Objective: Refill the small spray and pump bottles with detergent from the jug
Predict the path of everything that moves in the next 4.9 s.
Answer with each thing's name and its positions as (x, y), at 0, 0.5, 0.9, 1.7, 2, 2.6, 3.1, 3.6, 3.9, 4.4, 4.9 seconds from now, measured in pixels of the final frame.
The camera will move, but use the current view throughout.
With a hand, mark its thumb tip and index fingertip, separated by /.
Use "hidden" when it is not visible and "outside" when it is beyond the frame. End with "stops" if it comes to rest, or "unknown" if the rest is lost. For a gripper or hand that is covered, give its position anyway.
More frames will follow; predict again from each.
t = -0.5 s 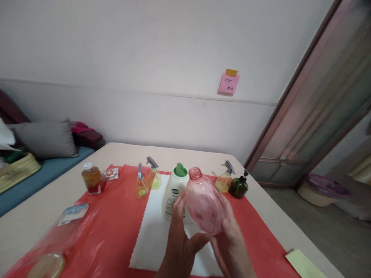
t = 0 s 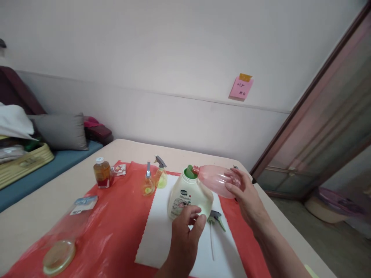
pink translucent spray bottle: (218, 180) (214, 168) (206, 159) (200, 158) (208, 166) (197, 206) (206, 214) (218, 229) (221, 235) (220, 233) (216, 227)
gray trigger spray head with straight tube: (216, 216) (216, 216) (216, 216) (216, 216) (216, 216) (216, 216) (217, 214) (289, 198) (293, 198) (242, 202) (247, 206)
left hand: (202, 214)/(202, 213) (207, 218)/(208, 221) (205, 219)/(208, 222) (204, 222)/(207, 223) (205, 222)/(208, 224) (210, 216)/(189, 188) (215, 221)/(193, 193) (222, 249)/(207, 210) (221, 254)/(211, 215) (217, 248)/(212, 209) (217, 235)/(217, 210)
right hand: (226, 180)/(230, 170) (218, 164)/(220, 150) (207, 157)/(207, 140) (201, 158)/(198, 138) (211, 165)/(213, 144) (232, 211)/(221, 208) (210, 217)/(210, 214) (283, 210)/(284, 205) (287, 212)/(291, 205) (239, 218)/(234, 207) (235, 211)/(226, 206)

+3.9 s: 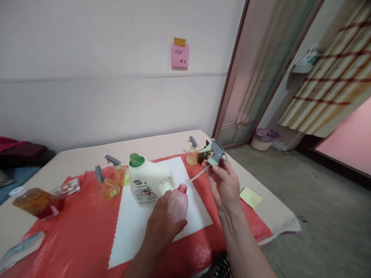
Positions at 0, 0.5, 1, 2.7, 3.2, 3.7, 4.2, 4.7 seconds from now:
pink translucent spray bottle: (178, 205) (172, 205) (163, 205) hidden (105, 202) (108, 207) stops
gray trigger spray head with straight tube: (216, 151) (180, 172) (185, 174) hidden (94, 191) (92, 193) stops
left hand: (180, 219)/(170, 191) (173, 218)/(162, 188) (168, 209)/(160, 189) unknown
right hand: (213, 165)/(217, 157) (177, 188)/(175, 179) (174, 183)/(170, 181) (157, 236)/(159, 191) unknown

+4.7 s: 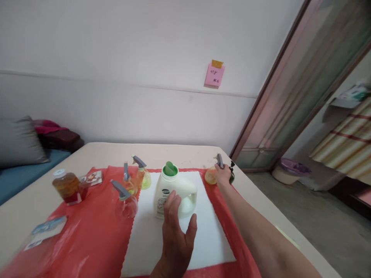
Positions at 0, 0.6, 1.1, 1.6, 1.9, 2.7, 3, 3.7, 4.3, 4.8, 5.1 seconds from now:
yellow ribbed spray bottle: (212, 175) (209, 229) (222, 240) (195, 223) (183, 215) (179, 201) (194, 196) (197, 172) (188, 156) (177, 150) (178, 151)
gray trigger spray head with curved tube: (220, 161) (248, 187) (271, 189) outside (247, 182) (200, 205) (200, 205) (200, 205) (200, 205) hidden hidden
left hand: (189, 214)/(180, 197) (210, 238)/(200, 218) (220, 237)/(224, 222) unknown
right hand: (219, 160)/(221, 160) (242, 198)/(233, 193) (268, 201)/(252, 202) outside (244, 184)/(237, 189) (184, 246)/(200, 209) (201, 217)/(207, 191) (201, 176)/(201, 162) (186, 152)/(189, 140) (167, 148)/(168, 132) (169, 149)/(171, 133)

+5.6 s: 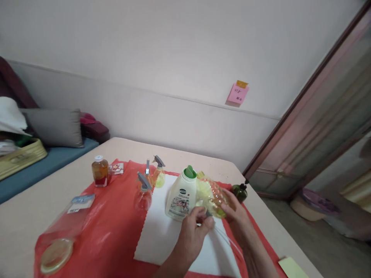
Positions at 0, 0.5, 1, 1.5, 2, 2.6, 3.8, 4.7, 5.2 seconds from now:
yellow ribbed spray bottle: (213, 197) (200, 203) (210, 217) (217, 228) (213, 220) (215, 219) (232, 228) (225, 222) (224, 215)
gray trigger spray head with curved tube: hidden (210, 216) (282, 198) (268, 196) (240, 200) (231, 197) (259, 200) (256, 200) (254, 199)
left hand: (214, 220)/(209, 209) (213, 214)/(193, 193) (214, 235)/(200, 206) (217, 242)/(209, 210) (210, 233)/(206, 202) (206, 227)/(206, 203) (217, 222)/(213, 215) (224, 237)/(206, 206) (221, 233)/(212, 206)
right hand: (221, 203)/(219, 189) (218, 212)/(217, 210) (266, 199)/(262, 198) (270, 204)/(265, 199) (240, 209)/(234, 200) (235, 208)/(227, 199) (267, 206)/(258, 202) (259, 207)/(251, 198) (258, 204)/(247, 198)

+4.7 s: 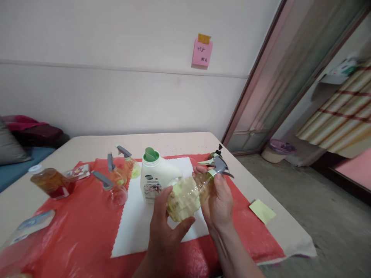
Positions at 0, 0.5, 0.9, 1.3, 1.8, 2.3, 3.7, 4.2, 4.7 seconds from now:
yellow ribbed spray bottle: (187, 198) (184, 192) (190, 190) (188, 190) (186, 192) (187, 191) (159, 208) (110, 220) (111, 217)
gray trigger spray head with curved tube: (219, 165) (217, 165) (220, 165) (218, 165) (215, 165) (216, 165) (161, 197) (89, 207) (93, 201)
left hand: (187, 213)/(168, 187) (183, 211)/(172, 186) (186, 212)/(170, 184) (181, 208)/(169, 188) (178, 204)/(172, 186) (179, 202)/(170, 182) (168, 212)/(152, 191) (116, 208)/(101, 210) (98, 204)/(50, 211)
right hand: (217, 172)/(211, 166) (215, 170)/(207, 167) (220, 167)/(210, 167) (217, 168)/(209, 168) (214, 169)/(206, 168) (214, 169)/(207, 167) (169, 215)/(168, 183) (232, 174)/(224, 166) (313, 170)/(300, 165)

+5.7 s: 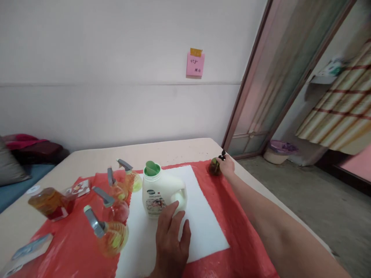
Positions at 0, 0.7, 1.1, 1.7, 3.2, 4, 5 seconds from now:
dark green round bottle: (216, 166) (196, 228) (202, 244) (198, 222) (188, 231) (164, 203) (174, 160)
black pump head with tube: (223, 155) (215, 185) (217, 192) (220, 183) (282, 175) hidden (181, 210)
left hand: (182, 221)/(186, 213) (207, 253)/(173, 215) (179, 222)/(219, 244) (216, 263)/(163, 210) (168, 220)/(183, 218) (169, 222)/(157, 191) (189, 231)/(190, 217)
right hand: (218, 155)/(221, 155) (207, 196)/(201, 186) (224, 205)/(206, 194) (218, 190)/(209, 184) (293, 171)/(266, 169) (188, 226)/(176, 191) (179, 172)/(172, 149)

